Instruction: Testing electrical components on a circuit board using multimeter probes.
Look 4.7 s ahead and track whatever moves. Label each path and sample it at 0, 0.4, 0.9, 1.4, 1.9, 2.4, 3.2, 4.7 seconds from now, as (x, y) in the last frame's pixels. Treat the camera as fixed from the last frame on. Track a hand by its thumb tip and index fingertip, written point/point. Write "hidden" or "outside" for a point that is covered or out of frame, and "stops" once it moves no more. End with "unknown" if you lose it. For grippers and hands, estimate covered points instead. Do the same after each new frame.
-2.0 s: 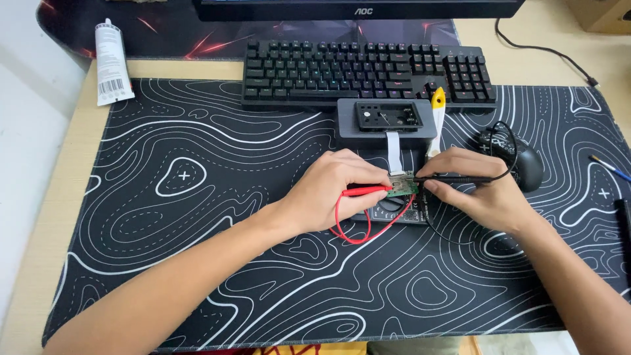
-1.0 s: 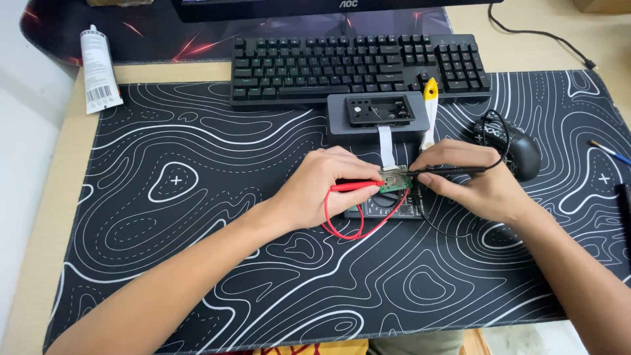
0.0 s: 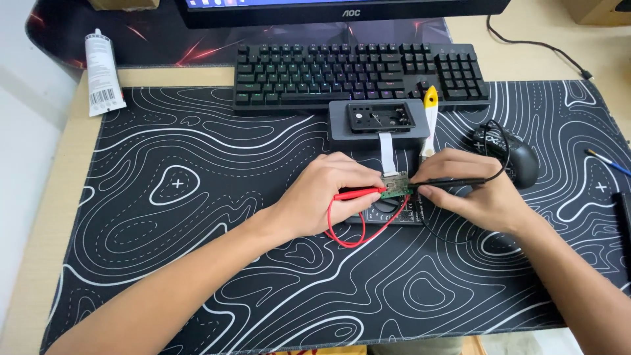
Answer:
black multimeter probe: (449, 182) (449, 177) (449, 179) (449, 180) (441, 187) (440, 182) (435, 183) (444, 170)
right hand: (419, 193)/(412, 184) (422, 189)/(414, 181) (423, 188)/(413, 180) (423, 188)/(413, 180) (413, 197)/(404, 184) (410, 182)/(406, 178) (407, 187)/(402, 179) (415, 180)/(412, 174)

